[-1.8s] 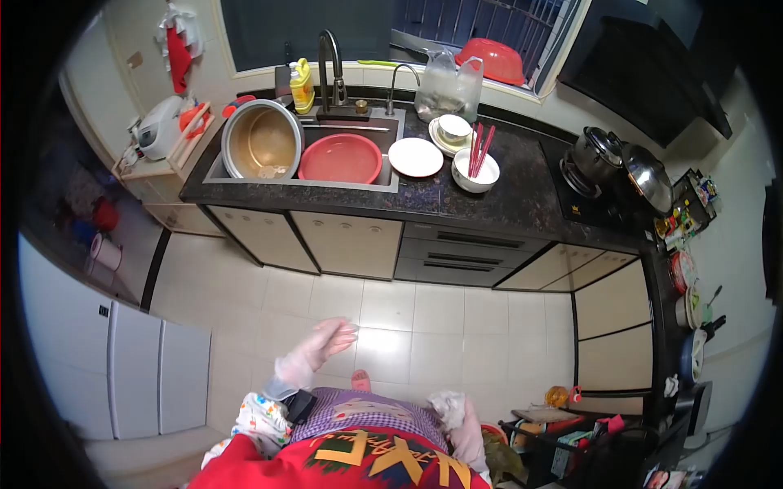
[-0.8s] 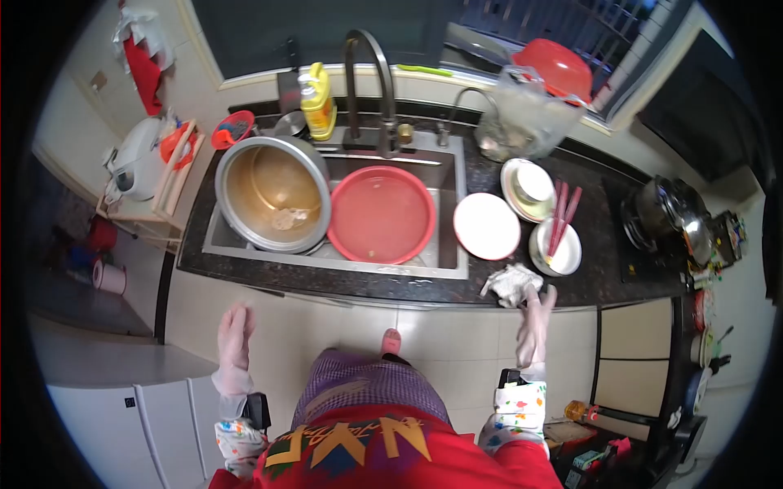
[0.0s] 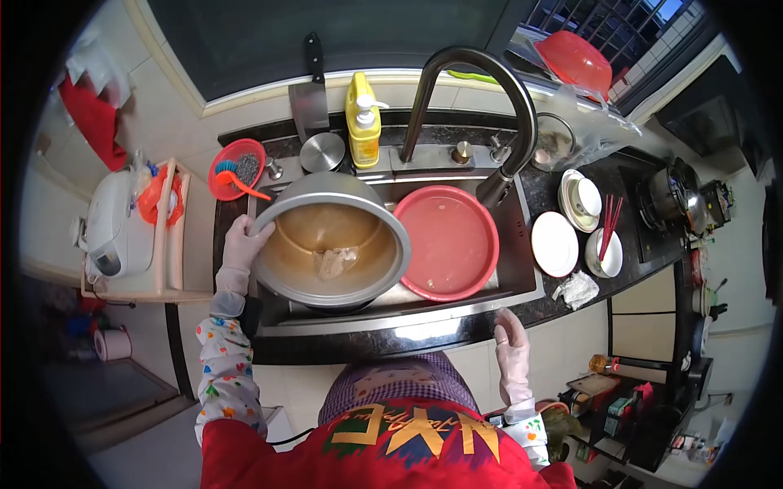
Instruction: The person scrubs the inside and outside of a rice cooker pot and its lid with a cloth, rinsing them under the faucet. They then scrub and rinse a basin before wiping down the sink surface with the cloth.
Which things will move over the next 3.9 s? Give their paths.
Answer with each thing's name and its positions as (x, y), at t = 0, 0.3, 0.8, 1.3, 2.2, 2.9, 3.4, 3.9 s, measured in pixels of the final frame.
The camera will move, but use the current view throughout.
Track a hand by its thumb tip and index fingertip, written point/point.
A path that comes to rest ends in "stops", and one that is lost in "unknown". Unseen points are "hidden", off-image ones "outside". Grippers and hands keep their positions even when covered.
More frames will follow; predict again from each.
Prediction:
rice cooker inner pot: (330, 242) (334, 247) (373, 230) (436, 227) (446, 222) (441, 221) (449, 222) (455, 215)
wet beige dishcloth: (333, 262) (320, 269) (344, 262) (408, 262) (425, 249) (425, 257) (424, 262) (428, 255)
dark gooseneck faucet: (480, 61) (480, 61) (480, 61) (480, 61) (480, 61) (480, 61) (481, 63) (493, 51)
left hand: (268, 228)/(255, 232) (293, 225)/(283, 230) (331, 208)/(319, 213) (432, 203)/(431, 204) (451, 207)/(446, 204) (458, 198)/(454, 195) (450, 201)/(446, 198) (459, 198)/(457, 196)
right hand: (498, 330)/(504, 312) (485, 315)/(485, 303) (473, 305)/(469, 296) (462, 288)/(457, 273) (482, 278)/(467, 267) (464, 279)/(453, 266) (491, 199)/(500, 158) (514, 165)/(509, 153)

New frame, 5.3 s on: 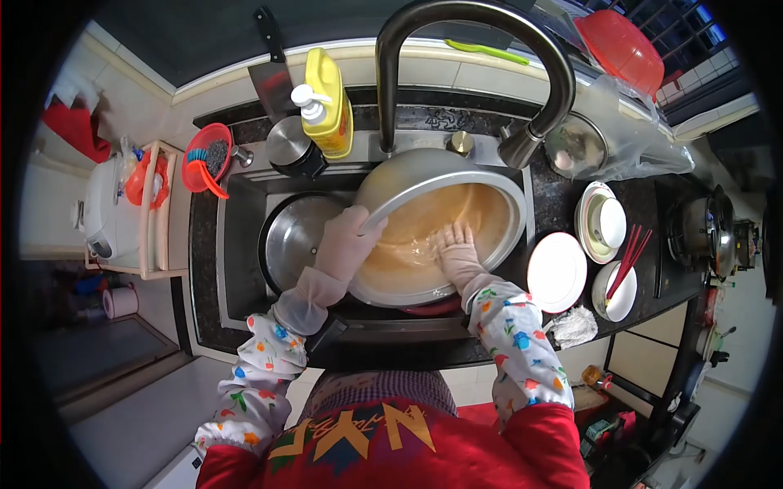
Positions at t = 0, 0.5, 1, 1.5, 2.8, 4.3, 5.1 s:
wet beige dishcloth: (443, 241) (370, 271) (397, 285) (446, 254) (413, 271) (429, 263) (370, 265)
left hand: (384, 220)/(366, 227) (376, 223)/(362, 228) (378, 223)/(360, 234) (382, 216)/(365, 217) (372, 222)/(358, 216) (382, 229)/(366, 220) (356, 261)/(342, 257)
right hand: (435, 256)/(436, 240) (371, 286)/(364, 270) (388, 294)/(385, 286) (448, 258)/(448, 249) (407, 283)/(405, 271) (425, 271)/(420, 256) (367, 273)/(363, 265)

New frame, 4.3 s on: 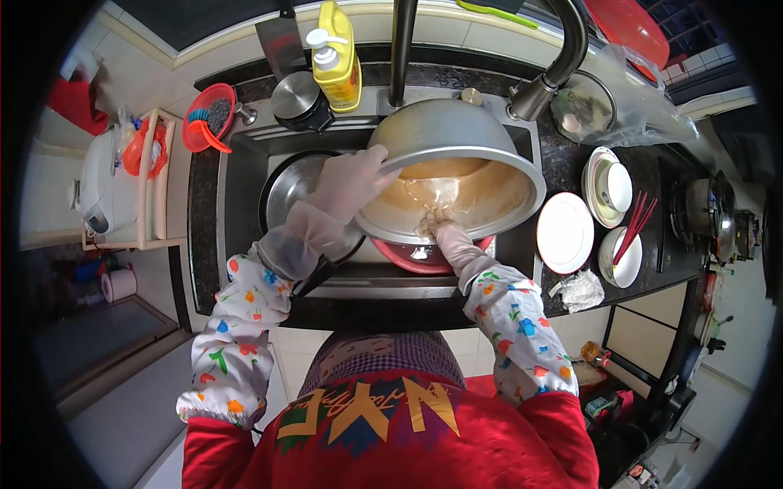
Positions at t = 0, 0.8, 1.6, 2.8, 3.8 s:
wet beige dishcloth: (436, 221) (376, 222) (436, 214) (414, 221) (372, 206)
left hand: (395, 174)/(378, 165) (364, 214)/(349, 211) (370, 191)/(354, 184) (367, 202)/(357, 197) (366, 190)/(355, 187)
right hand: (432, 229)/(427, 215) (373, 229)/(369, 222) (431, 224)/(429, 209) (407, 228)/(405, 211) (366, 215)/(361, 204)

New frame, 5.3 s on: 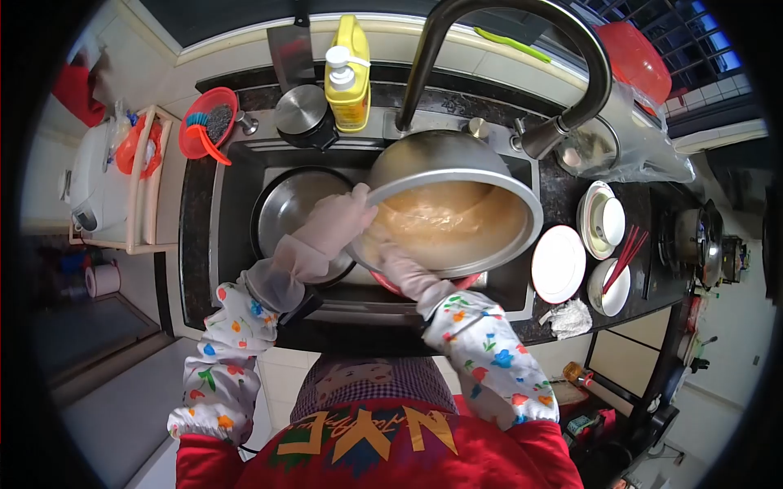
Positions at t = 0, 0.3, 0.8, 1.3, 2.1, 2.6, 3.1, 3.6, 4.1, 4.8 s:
rice cooker inner pot: (445, 205) (446, 207) (443, 207) (444, 207) (442, 217) (440, 220) (437, 223) (439, 221) stops
wet beige dishcloth: (377, 242) (430, 249) (371, 239) (442, 229) (380, 255) (372, 255) (410, 271) (436, 280) (379, 267) (461, 232)
left hand: (373, 210)/(359, 201) (392, 197)/(381, 183) (362, 248)/(354, 243) (375, 209)/(361, 203) (393, 195)/(377, 190) (396, 188)/(378, 183) (400, 187)/(383, 182) (405, 183)/(387, 173) (367, 235)/(354, 234) (379, 207)/(364, 205)
right hand: (392, 237)/(388, 232) (426, 259)/(423, 245) (371, 261)/(364, 243) (432, 244)/(436, 228) (396, 250)/(399, 244) (368, 264)/(363, 254) (400, 285)/(404, 274) (443, 289)/(449, 285) (381, 283)/(387, 274) (458, 239)/(463, 235)

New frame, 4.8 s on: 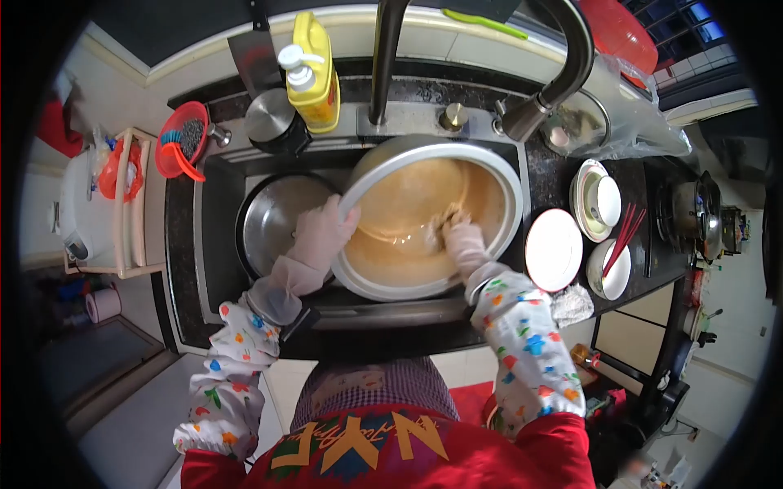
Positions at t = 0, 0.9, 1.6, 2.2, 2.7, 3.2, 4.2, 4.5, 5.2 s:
rice cooker inner pot: (427, 218) (434, 219) (436, 220) (435, 218) (436, 220) (437, 221) (442, 222) (433, 216) (445, 206)
wet beige dishcloth: (449, 224) (421, 230) (384, 192) (441, 215) (414, 166) (400, 242) (454, 252) (448, 249) (433, 232)
left hand: (355, 208)/(341, 208) (358, 204)/(344, 210) (360, 202)/(348, 207) (360, 205)/(348, 209) (361, 204)/(349, 207) (364, 201)/(352, 199) (446, 189)/(440, 174) (430, 187)/(431, 177) (443, 209)/(431, 193)
right hand: (447, 232)/(452, 228) (423, 229)/(422, 228) (382, 193)/(384, 188) (443, 215)/(441, 217) (411, 159)/(410, 159) (392, 242)/(394, 240) (465, 258)/(461, 250) (457, 255)/(455, 248) (432, 228)/(443, 232)

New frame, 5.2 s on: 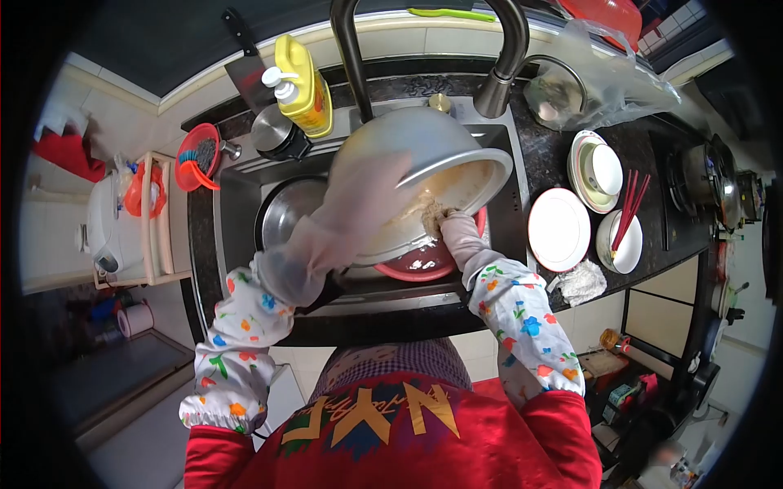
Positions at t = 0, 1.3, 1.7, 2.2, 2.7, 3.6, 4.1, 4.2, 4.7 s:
rice cooker inner pot: (416, 183) (416, 173) (425, 173) (428, 179) (433, 180) (438, 202) (437, 202) (435, 201) (438, 191)
wet beige dishcloth: (436, 219) (446, 195) (446, 184) (446, 170) (446, 184) (444, 220) (468, 230) (468, 229) (484, 235)
left hand: (414, 186)/(403, 174) (410, 170)/(417, 165) (406, 161)/(415, 152) (409, 155)/(412, 151) (403, 160)/(401, 157) (398, 157)/(400, 152) (393, 156)/(396, 150) (392, 153)/(395, 150) (378, 184)/(378, 182)
right hand: (434, 215)/(446, 218) (458, 203)/(459, 200) (360, 224)/(357, 222) (441, 167)/(445, 163) (374, 189)/(371, 186) (441, 221)/(448, 210) (473, 221)/(470, 217) (472, 216)/(469, 216) (508, 217)/(494, 215)

